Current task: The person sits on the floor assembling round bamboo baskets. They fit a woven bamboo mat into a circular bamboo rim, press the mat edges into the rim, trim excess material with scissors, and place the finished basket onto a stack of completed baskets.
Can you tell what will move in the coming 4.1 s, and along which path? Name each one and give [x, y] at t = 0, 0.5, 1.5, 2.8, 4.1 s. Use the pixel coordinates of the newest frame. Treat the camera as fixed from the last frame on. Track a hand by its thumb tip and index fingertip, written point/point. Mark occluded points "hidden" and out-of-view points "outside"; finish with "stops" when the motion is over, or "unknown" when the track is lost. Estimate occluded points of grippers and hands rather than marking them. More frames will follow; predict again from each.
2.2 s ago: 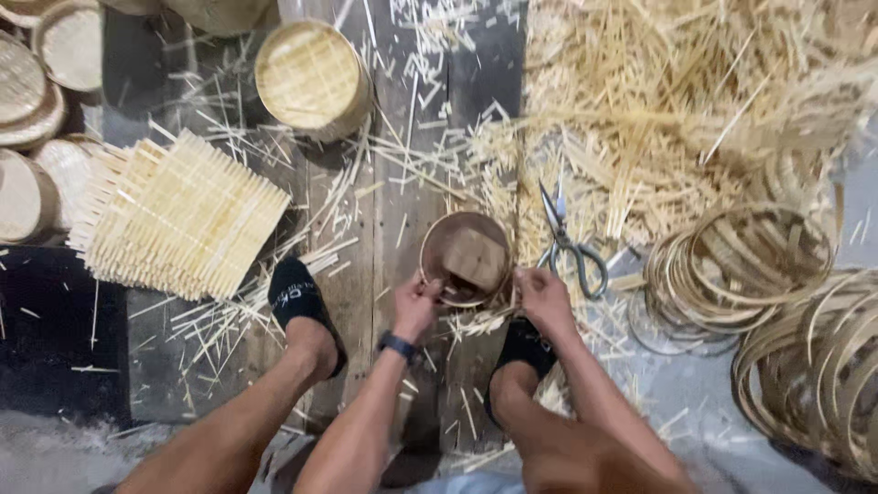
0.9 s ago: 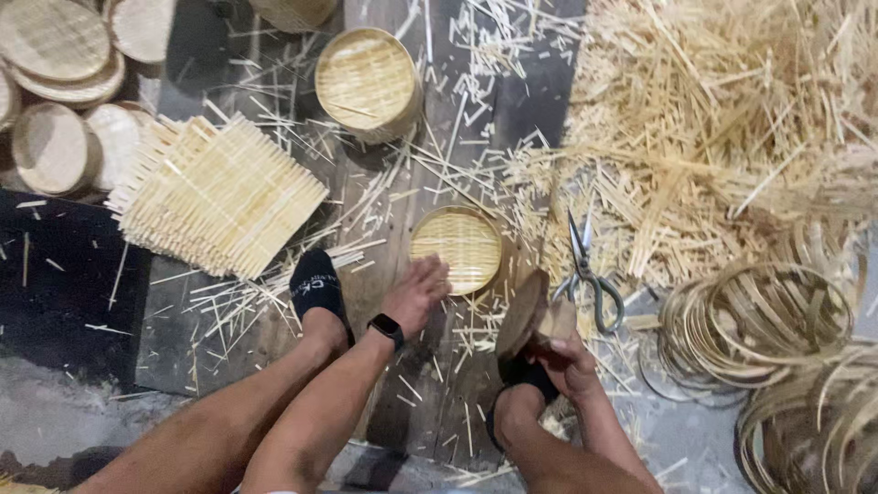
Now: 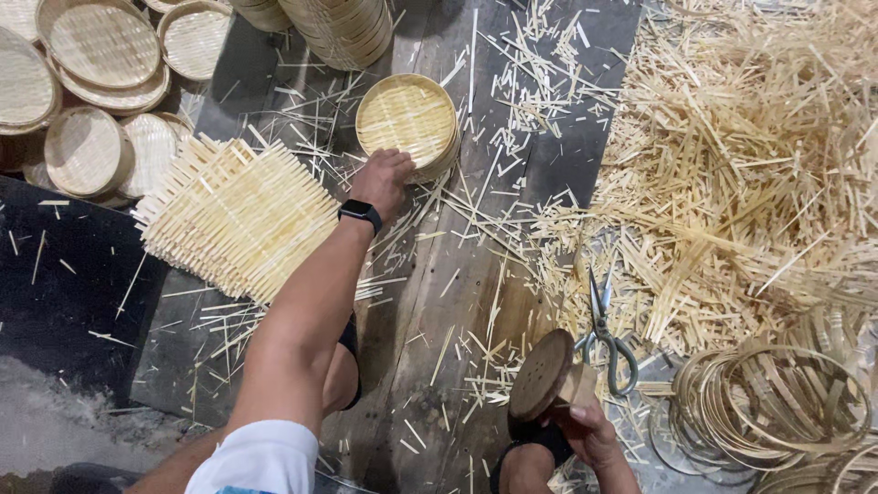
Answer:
round wooden mold with block handle: [546, 377] [535, 344] [502, 325] [502, 325] hidden
woven bamboo mat: [268, 222] [268, 222] [268, 222] [278, 221] [496, 322]
left hand: [397, 177]/[413, 167] [475, 282]/[466, 260] [362, 139]/[350, 133] [333, 259]/[307, 202] [448, 315]/[440, 302]
right hand: [579, 411]/[554, 384] [581, 373]/[547, 341] [594, 333]/[594, 326] [561, 263]/[573, 267] [536, 345]/[551, 345]

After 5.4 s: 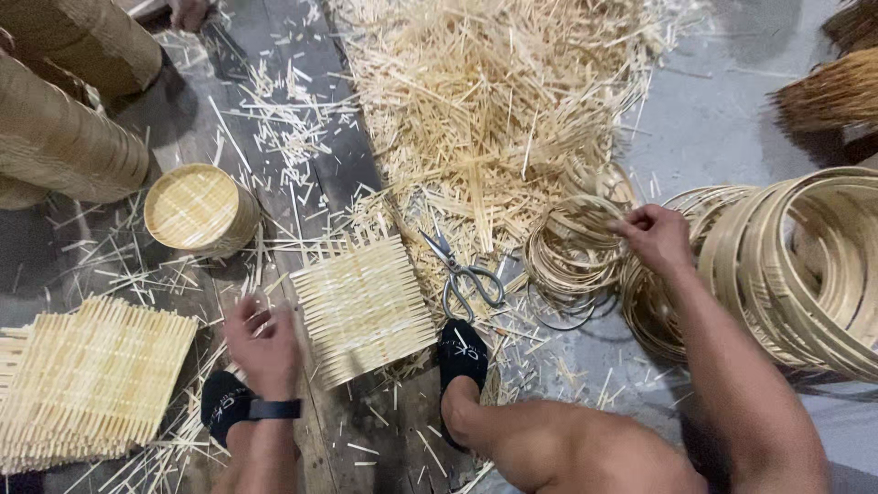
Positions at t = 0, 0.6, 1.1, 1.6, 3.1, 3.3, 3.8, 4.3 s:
bamboo rim hoop: [593, 220] [416, 323] [410, 368] [353, 301] [371, 299] [369, 298] [375, 302] [375, 303]
left hand: [286, 305]/[256, 298] [386, 286]/[403, 307] [315, 275]/[341, 326] [264, 278]/[279, 283] [329, 309]/[322, 307] [329, 310]/[322, 309] [336, 312]/[326, 310] [336, 314]/[327, 313]
right hand: [607, 226]/[626, 227] [406, 302]/[403, 276] [348, 323]/[354, 314] [392, 234]/[384, 257] [405, 278]/[410, 267] [402, 277]/[405, 266] [406, 280]/[411, 271] [406, 283]/[410, 272]

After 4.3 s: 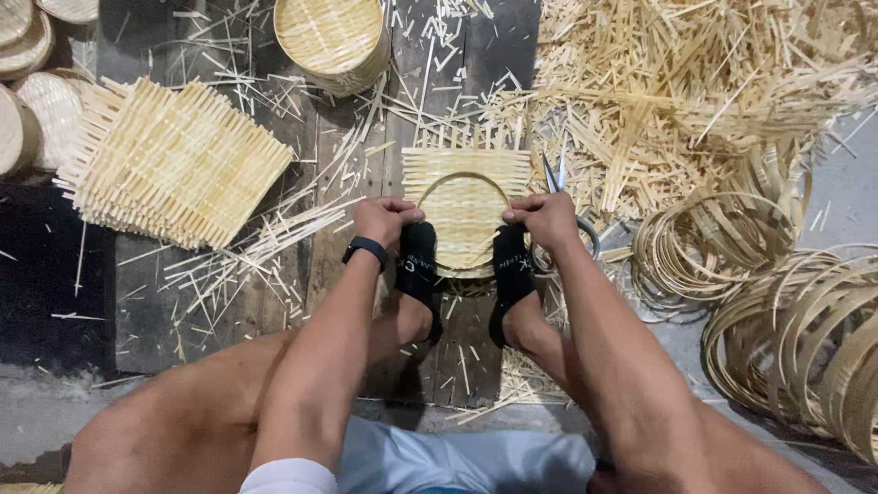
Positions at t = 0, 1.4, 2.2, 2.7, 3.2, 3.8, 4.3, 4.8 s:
round wooden mold with block handle: hidden hidden [452, 198] [469, 212] [473, 219] stops
woven bamboo mat: [465, 209] [465, 228] [464, 209] [474, 208] [474, 214] stops
bamboo rim hoop: [464, 221] [465, 239] hidden hidden hidden hidden hidden hidden
metal scissors: [560, 206] [560, 206] [552, 212] [560, 223] [555, 233] [524, 212] [524, 214] [530, 218]
left hand: [420, 214]/[411, 209] [459, 185]/[452, 195] [465, 259]/[471, 239] [484, 238]/[456, 182] [486, 243]/[462, 187] [479, 249]/[477, 191] [470, 261]/[484, 194] [453, 243]/[473, 200]
right hand: [505, 216]/[512, 205] [480, 186]/[492, 215] [555, 250]/[583, 231] [560, 259]/[573, 248] [545, 249]/[571, 233] [547, 231]/[567, 216] [545, 227]/[561, 219] [540, 233]/[564, 224]

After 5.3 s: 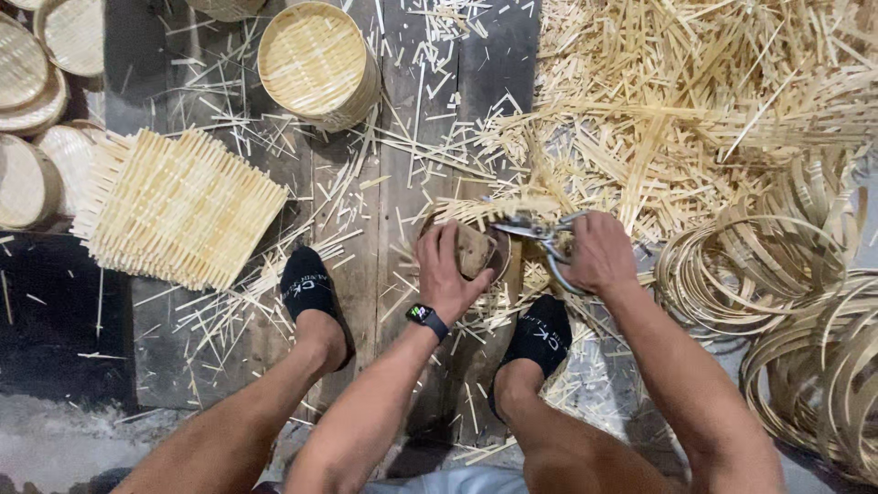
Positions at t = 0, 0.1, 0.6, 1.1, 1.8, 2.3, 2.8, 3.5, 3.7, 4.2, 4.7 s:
round wooden mold with block handle: [472, 251] [479, 253] [472, 253] [471, 250] [471, 254] [468, 248] [469, 248] [469, 263] [481, 267] stops
woven bamboo mat: [466, 251] [471, 253] [463, 250] [464, 250] [462, 251] [461, 248] [463, 250] [468, 260] [481, 264] stops
metal scissors: [540, 233] [531, 232] [543, 247] [543, 238] [551, 246] [541, 236] [551, 244] [614, 210] stops
left hand: [487, 271]/[451, 217] [486, 279]/[471, 222] [467, 285]/[479, 230] [481, 275]/[451, 221] [467, 286]/[479, 230] [481, 272]/[488, 232] [468, 287]/[491, 256] [449, 224]/[443, 224] [469, 226]/[466, 216] [448, 221]/[443, 216] [443, 253]/[432, 249]
right hand: [554, 255]/[582, 230] [548, 253]/[574, 228] [547, 257]/[565, 243] [552, 254]/[581, 238] [561, 256]/[578, 244] [554, 252]/[576, 233] [564, 251]/[581, 238] [584, 247]/[611, 238] [520, 252]/[527, 243] [520, 262]/[528, 262] [523, 264]/[520, 271]

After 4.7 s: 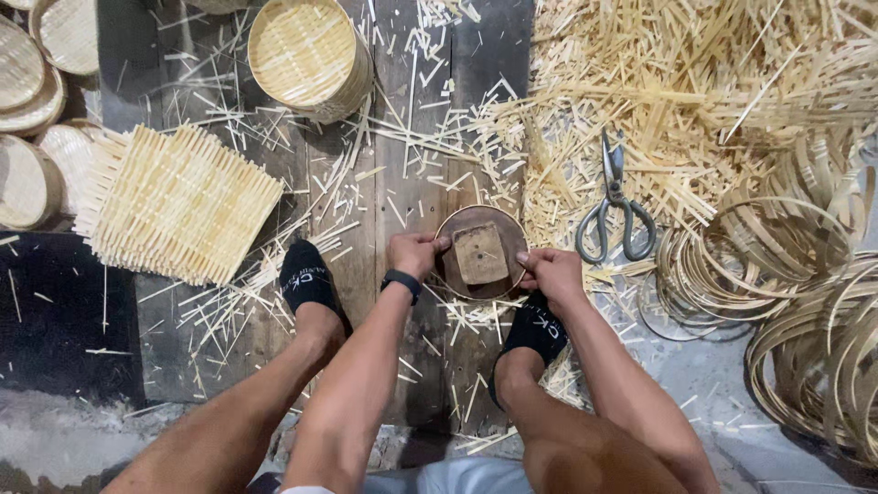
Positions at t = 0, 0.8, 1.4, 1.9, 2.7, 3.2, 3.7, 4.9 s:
round wooden mold with block handle: [480, 252] [504, 250] [522, 270] [524, 282] [534, 282] [470, 229] [465, 224] hidden
woven bamboo mat: [480, 252] [485, 243] [428, 227] [439, 192] [289, 29] stops
woven bamboo mat: [200, 206] [200, 206] [200, 206] [200, 206] [200, 206] [200, 206] [187, 182] [446, 236]
left hand: [443, 243]/[431, 240] [482, 263]/[473, 237] [391, 190]/[392, 220] [422, 252]/[446, 232] [324, 108]/[333, 82] [423, 213]/[424, 202] [242, 215]/[232, 197] [402, 238]/[392, 226]
right hand: [523, 253]/[520, 260] [491, 269]/[521, 237] [541, 278]/[532, 248] [546, 286]/[534, 259] [556, 283]/[542, 263] [495, 232]/[495, 234] [524, 247]/[512, 258] [499, 239]/[506, 230]

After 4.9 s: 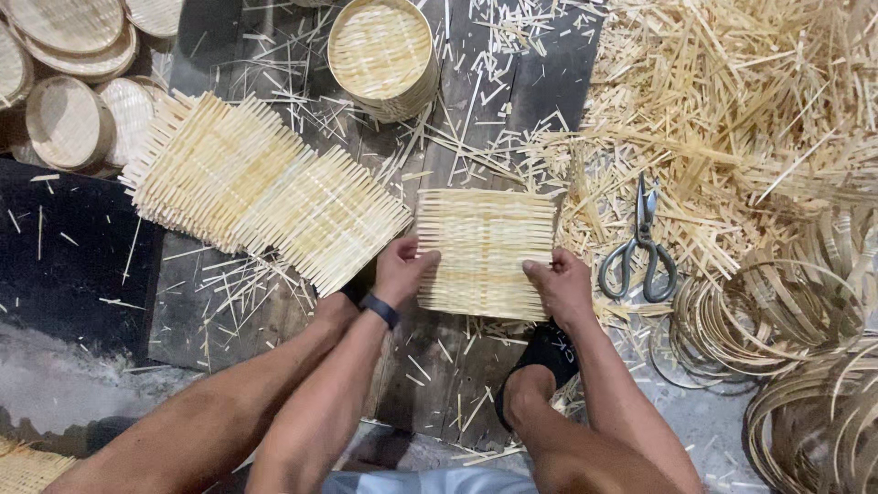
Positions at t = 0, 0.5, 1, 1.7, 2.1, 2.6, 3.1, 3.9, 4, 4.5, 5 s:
bamboo rim hoop: hidden hidden [807, 316] [605, 273] [527, 272] [468, 260] [524, 347] [500, 265] [501, 266] [492, 254] [485, 248]
left hand: [433, 249]/[424, 236] [424, 253]/[417, 238] [377, 240]/[358, 222] [517, 217]/[540, 221] [478, 190]/[460, 217] [453, 166]/[459, 179] [479, 198]/[490, 263] [461, 197]/[443, 225] [458, 196]/[446, 218] [448, 226]/[444, 224] [442, 224]/[432, 224]
right hand: [525, 266]/[532, 259] [516, 278]/[528, 279] [851, 344]/[852, 340] [698, 250]/[685, 253] [614, 218]/[609, 255] [490, 297]/[481, 279] [491, 272]/[497, 253] [570, 217]/[569, 257] [566, 216]/[571, 253] [542, 247]/[550, 241] [529, 248]/[538, 244]

